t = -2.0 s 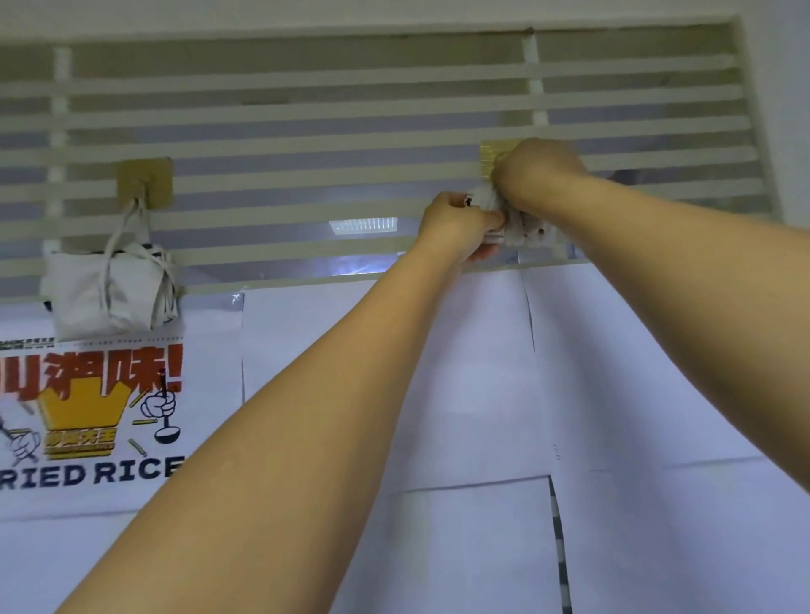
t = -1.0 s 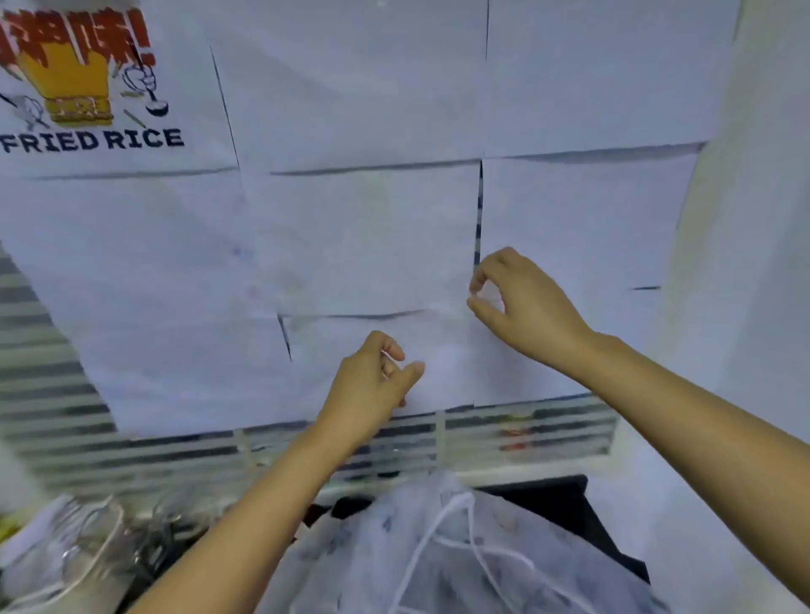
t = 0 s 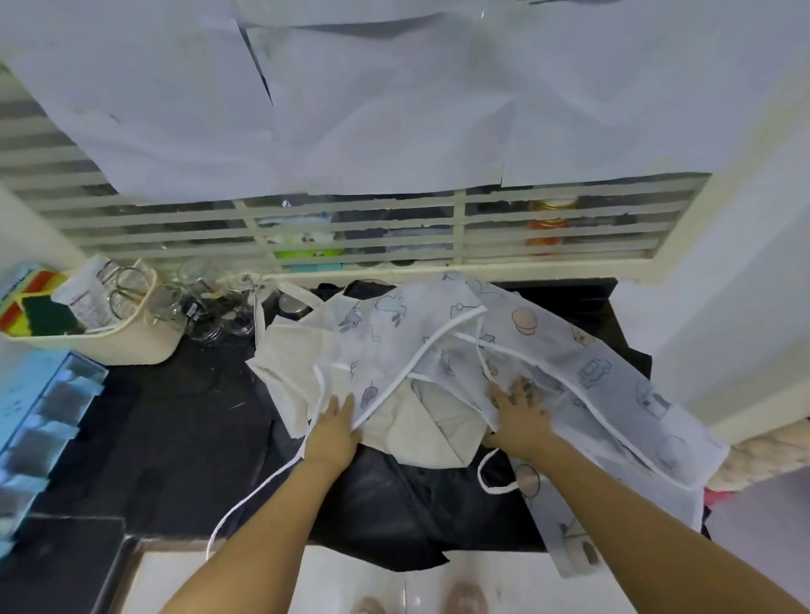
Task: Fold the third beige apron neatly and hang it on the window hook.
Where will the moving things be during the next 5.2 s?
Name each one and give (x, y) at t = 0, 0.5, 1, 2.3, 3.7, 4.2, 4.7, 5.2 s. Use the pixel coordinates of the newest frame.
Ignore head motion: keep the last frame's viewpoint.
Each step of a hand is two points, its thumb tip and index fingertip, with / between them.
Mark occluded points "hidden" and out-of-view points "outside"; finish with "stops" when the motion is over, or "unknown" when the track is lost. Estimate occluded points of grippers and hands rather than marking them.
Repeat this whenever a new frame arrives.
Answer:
beige apron with COOKING and utensil print: (386, 408) (370, 402) (365, 324) (420, 519) (437, 427) (428, 430) (422, 493) outside
translucent cartoon-print apron with white trim: (532, 380) (529, 393) (522, 424) (617, 510) stops
left hand: (355, 425)/(349, 392) (311, 379)/(304, 395) (268, 291)/(268, 262) (242, 387)/(268, 397) (301, 434)/(299, 436) (301, 426)/(302, 414) (240, 452)/(294, 400) (199, 398)/(251, 416)
right hand: (479, 437)/(494, 379) (411, 450)/(410, 399) (458, 239)/(431, 244) (681, 382)/(750, 352) (386, 442)/(384, 444) (247, 368)/(267, 320) (257, 335)/(284, 390) (198, 449)/(227, 464)

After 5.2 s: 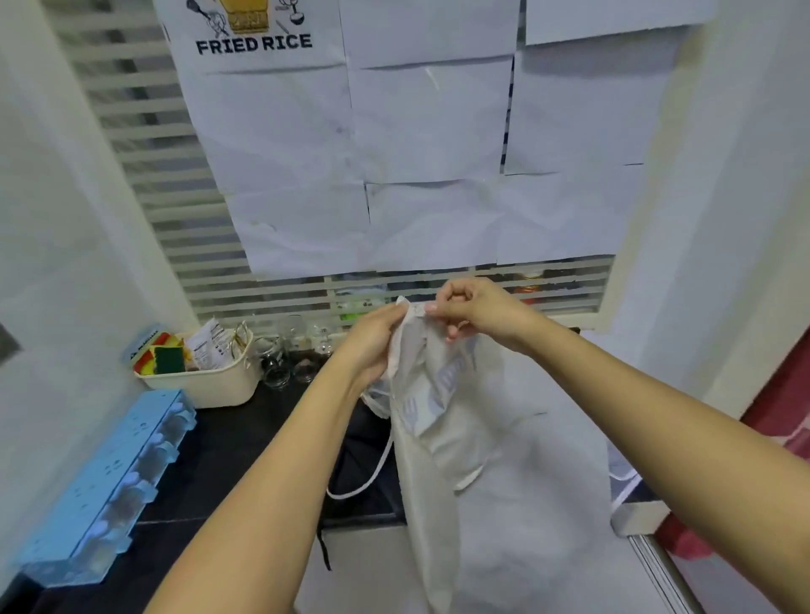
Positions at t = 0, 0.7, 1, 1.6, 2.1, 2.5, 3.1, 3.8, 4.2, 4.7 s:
beige apron with COOKING and utensil print: (487, 449) (460, 497) (505, 447) (499, 444) (473, 351) (461, 381) (474, 400) (473, 415) (466, 426) (470, 423)
left hand: (410, 306)/(425, 320) (388, 309)/(358, 303) (335, 232)/(363, 259) (384, 196)/(392, 176) (392, 194)/(388, 177) (431, 306)/(404, 287) (461, 374)/(430, 356) (403, 350)/(395, 350) (444, 434)/(405, 408) (439, 430)/(415, 415)
right hand: (426, 310)/(438, 314) (504, 300)/(485, 291) (615, 226)/(596, 213) (610, 225)/(586, 207) (524, 271)/(517, 272) (478, 305)/(480, 309) (515, 361)/(505, 361) (555, 366)/(570, 361) (566, 383)/(578, 386) (595, 348)/(597, 328)

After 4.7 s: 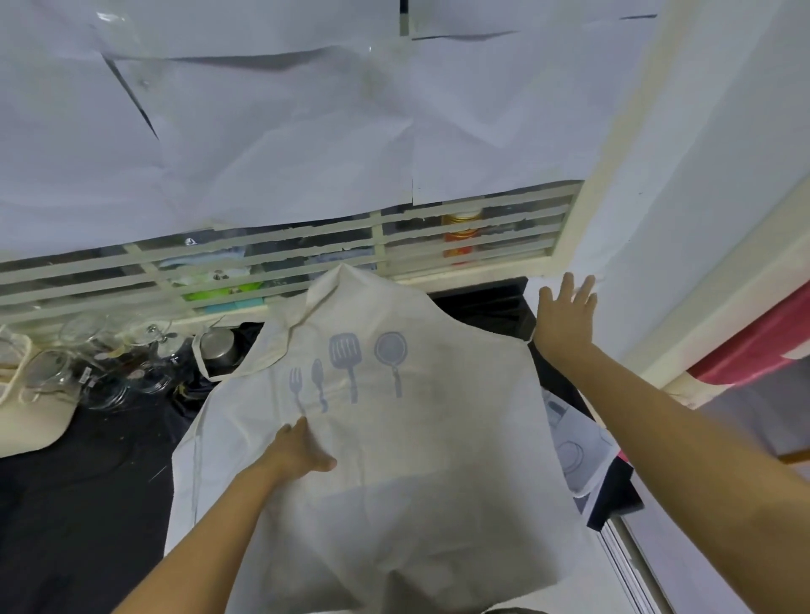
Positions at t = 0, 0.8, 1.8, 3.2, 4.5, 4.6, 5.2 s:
beige apron with COOKING and utensil print: (380, 449) (361, 465) (363, 459) outside (339, 457) (340, 448) (344, 459)
left hand: (338, 463)/(311, 430) (100, 468)/(54, 471) outside/(298, 603) outside (121, 380)/(130, 382) (186, 354)/(159, 377) (280, 447)/(296, 447)
right hand: (548, 328)/(551, 296) (388, 491)/(387, 426) (434, 613)/(426, 603) outside (449, 300)/(458, 308) (403, 326)/(425, 305) (499, 432)/(488, 438)

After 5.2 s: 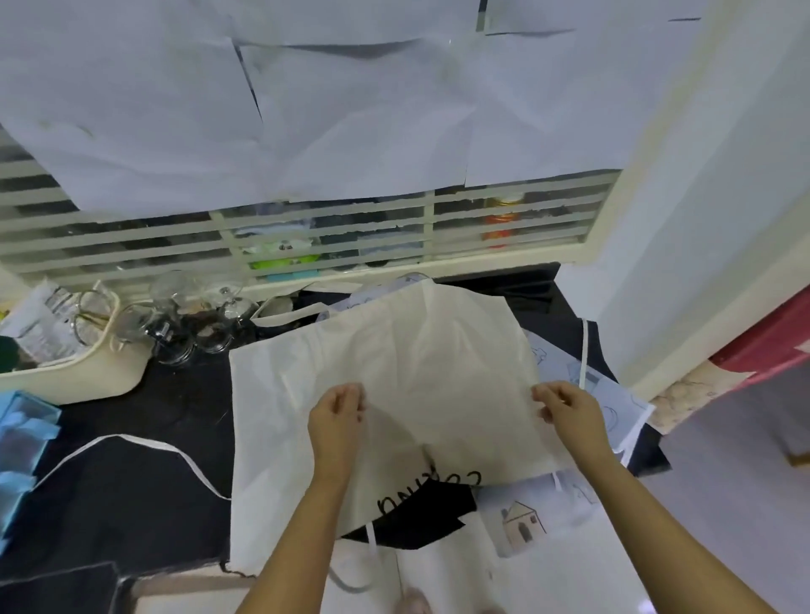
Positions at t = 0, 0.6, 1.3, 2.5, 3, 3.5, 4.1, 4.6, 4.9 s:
beige apron with COOKING and utensil print: (405, 405) (408, 414) (441, 411) (424, 430) (432, 425) (431, 425) (443, 424) (440, 466) (426, 456)
left hand: (352, 389)/(364, 391) (385, 500)/(406, 516) (350, 517)/(350, 502) (417, 471)/(384, 420) (395, 392)/(358, 351) (423, 565)/(415, 475) (325, 599)/(359, 526) (251, 522)/(253, 506) (208, 504)/(209, 493)
right hand: (543, 388)/(533, 394) (566, 459)/(576, 465) (651, 372)/(642, 379) (472, 499)/(445, 451) (498, 439)/(508, 399) (525, 554)/(481, 480) (523, 486)/(495, 456) (599, 451)/(592, 455) (580, 402)/(570, 400)

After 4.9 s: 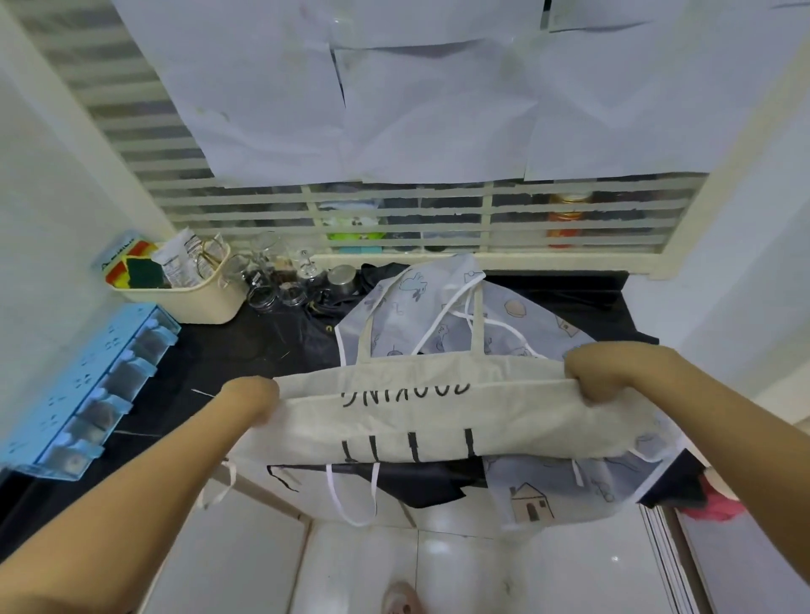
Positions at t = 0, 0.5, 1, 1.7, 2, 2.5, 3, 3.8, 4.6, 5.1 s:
beige apron with COOKING and utensil print: (430, 411) (424, 398) (422, 395) (422, 399) (434, 398) (436, 398) (436, 402) (436, 399) (501, 369) (508, 400)
left hand: (255, 403)/(259, 399) (277, 359)/(289, 362) (370, 401)/(365, 373) (414, 428)/(378, 406) (419, 439)/(390, 406) (391, 444)/(385, 416) (317, 448)/(315, 456) (312, 410)/(322, 406) (566, 374)/(566, 343) (591, 446)/(576, 390)
right hand: (593, 397)/(584, 393) (556, 348)/(555, 357) (551, 356)/(555, 341) (577, 425)/(584, 445) (602, 412)/(615, 430) (415, 447)/(413, 410) (420, 440)/(425, 406) (427, 446)/(416, 408) (611, 367)/(579, 390) (596, 426)/(594, 431)

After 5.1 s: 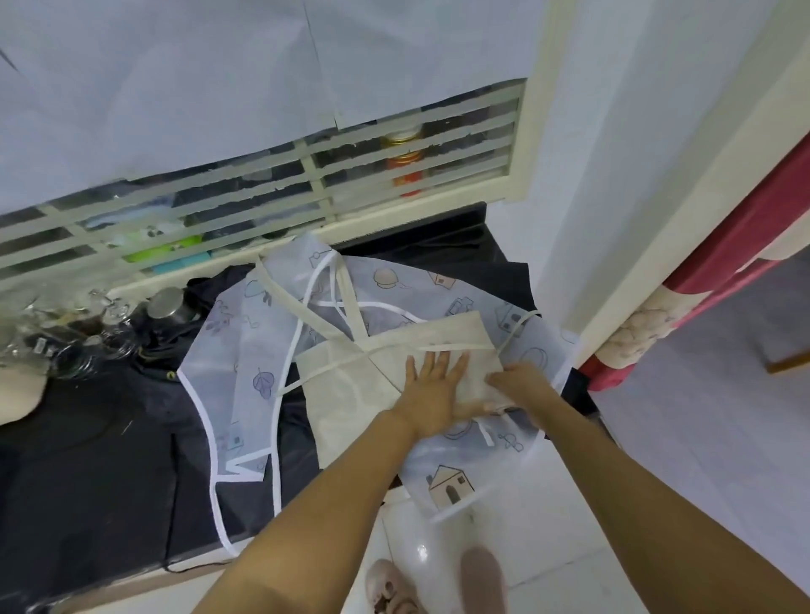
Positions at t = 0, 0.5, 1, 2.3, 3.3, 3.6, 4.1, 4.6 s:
left hand: (487, 407)/(462, 350) (406, 423)/(362, 363) (403, 443)/(361, 367) (407, 435)/(389, 387) (501, 314)/(498, 309) (492, 322)/(488, 295) (453, 345)/(464, 333) (426, 340)/(438, 325)
right hand: (489, 379)/(489, 384) (471, 349)/(460, 321) (529, 290)/(522, 304) (529, 353)/(550, 355) (482, 266)/(479, 272) (476, 294)/(467, 301) (444, 345)/(442, 346) (468, 342)/(475, 335)

